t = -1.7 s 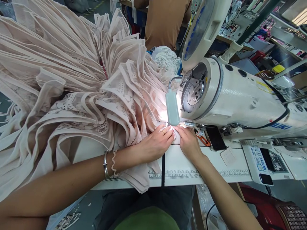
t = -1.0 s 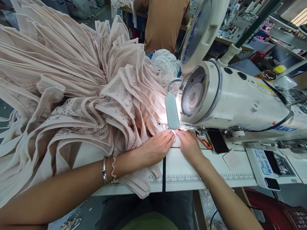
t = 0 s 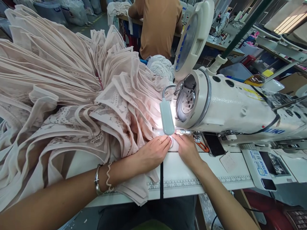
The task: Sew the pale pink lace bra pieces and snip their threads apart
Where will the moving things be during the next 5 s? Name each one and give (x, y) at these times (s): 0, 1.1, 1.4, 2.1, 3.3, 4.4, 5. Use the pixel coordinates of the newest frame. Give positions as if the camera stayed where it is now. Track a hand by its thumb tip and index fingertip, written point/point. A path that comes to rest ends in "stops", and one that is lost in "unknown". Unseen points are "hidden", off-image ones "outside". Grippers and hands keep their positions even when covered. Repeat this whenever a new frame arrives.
left hand: (167, 148)/(172, 141) (166, 145)/(171, 140) (166, 144)/(171, 139) (163, 139)/(165, 140) (162, 138)/(165, 134) (163, 140)/(163, 142) (162, 139)/(161, 144)
right hand: (181, 140)/(169, 134) (181, 140)/(170, 136) (180, 139)/(170, 137) (180, 139)/(169, 136) (179, 140)/(172, 135) (173, 140)/(170, 142) (177, 146)/(167, 143)

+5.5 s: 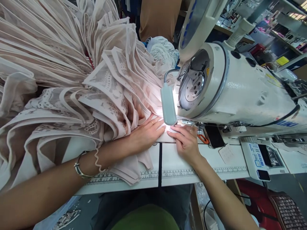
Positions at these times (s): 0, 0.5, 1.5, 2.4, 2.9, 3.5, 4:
pale pink lace bra piece: (156, 116) (154, 114) (155, 109) (156, 105) stops
left hand: (159, 131)/(164, 131) (161, 130)/(163, 129) (163, 128)/(159, 123) (162, 119)/(164, 117) (161, 119)/(163, 119) (162, 121)/(163, 121) (161, 120)/(164, 118)
right hand: (178, 135)/(167, 134) (178, 134)/(168, 131) (179, 132)/(170, 123) (182, 130)/(170, 121) stops

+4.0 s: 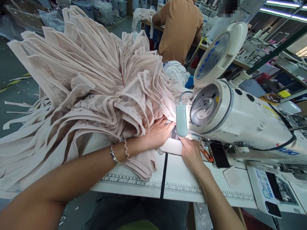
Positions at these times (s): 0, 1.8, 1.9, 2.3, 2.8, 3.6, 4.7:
pale pink lace bra piece: (143, 166) (159, 135) (160, 135) (161, 139) (159, 132) (159, 136) (158, 134)
left hand: (170, 131)/(172, 130) (164, 146)/(169, 143) (161, 143)/(171, 141) (171, 152)/(177, 146) (167, 141)/(171, 141) (169, 151)/(178, 147) (173, 150)/(178, 144)

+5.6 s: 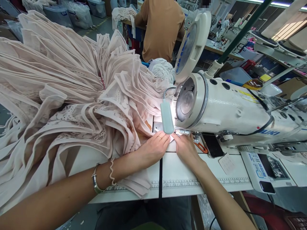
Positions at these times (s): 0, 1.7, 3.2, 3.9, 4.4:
pale pink lace bra piece: (149, 133) (153, 127) (152, 129) (153, 126) (154, 123)
left hand: (167, 143)/(170, 138) (163, 137)/(166, 137) (164, 140)/(161, 145) (156, 140)/(165, 140) (162, 139)/(165, 136)
right hand: (178, 139)/(169, 136) (177, 141)/(170, 136) (178, 146)/(168, 143) (178, 144)/(168, 143) (179, 144)/(168, 138)

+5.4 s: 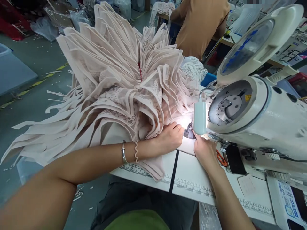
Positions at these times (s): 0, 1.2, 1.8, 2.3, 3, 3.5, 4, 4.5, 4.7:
pale pink lace bra piece: (177, 120) (178, 115) (177, 114) (178, 111) hidden hidden hidden hidden hidden
pale pink lace bra piece: (153, 167) (153, 167) (153, 167) (153, 167) (168, 158) (184, 152) (172, 134) (179, 131) (180, 130)
left hand: (180, 135)/(177, 137) (184, 130)/(187, 127) (184, 131)/(186, 127) (182, 121)/(186, 118) (169, 147)/(169, 148) (172, 151)/(184, 148) (178, 150)/(190, 149) (183, 140)/(181, 142) (180, 135)/(184, 137)
right hand: (198, 138)/(191, 132) (198, 142)/(188, 132) (198, 142)/(188, 132) (196, 140)/(188, 131) (173, 161)/(169, 160) (188, 156)/(186, 157) (217, 137)/(214, 134) (195, 145)/(193, 146) (199, 146)/(193, 146)

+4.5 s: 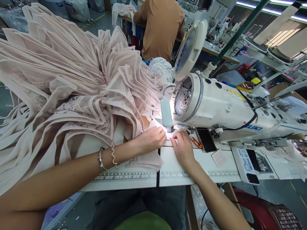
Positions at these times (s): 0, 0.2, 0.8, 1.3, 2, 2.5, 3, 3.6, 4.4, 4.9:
pale pink lace bra piece: (153, 128) (154, 128) (151, 129) (153, 131) (151, 131) (149, 133) (148, 133) (148, 131) (151, 125) (151, 122)
left hand: (161, 136)/(160, 138) (158, 132)/(162, 132) (157, 135)/(162, 134) (158, 143)/(167, 138) (161, 139)/(163, 140) (164, 142)/(170, 137) (164, 140)/(170, 136) (163, 137)/(169, 135) (158, 131)/(159, 134) (157, 131)/(161, 134)
right hand: (173, 137)/(172, 139) (176, 137)/(172, 139) (170, 135)/(169, 136) (171, 136)/(170, 137) (167, 140)/(165, 134) (177, 135)/(167, 130) stops

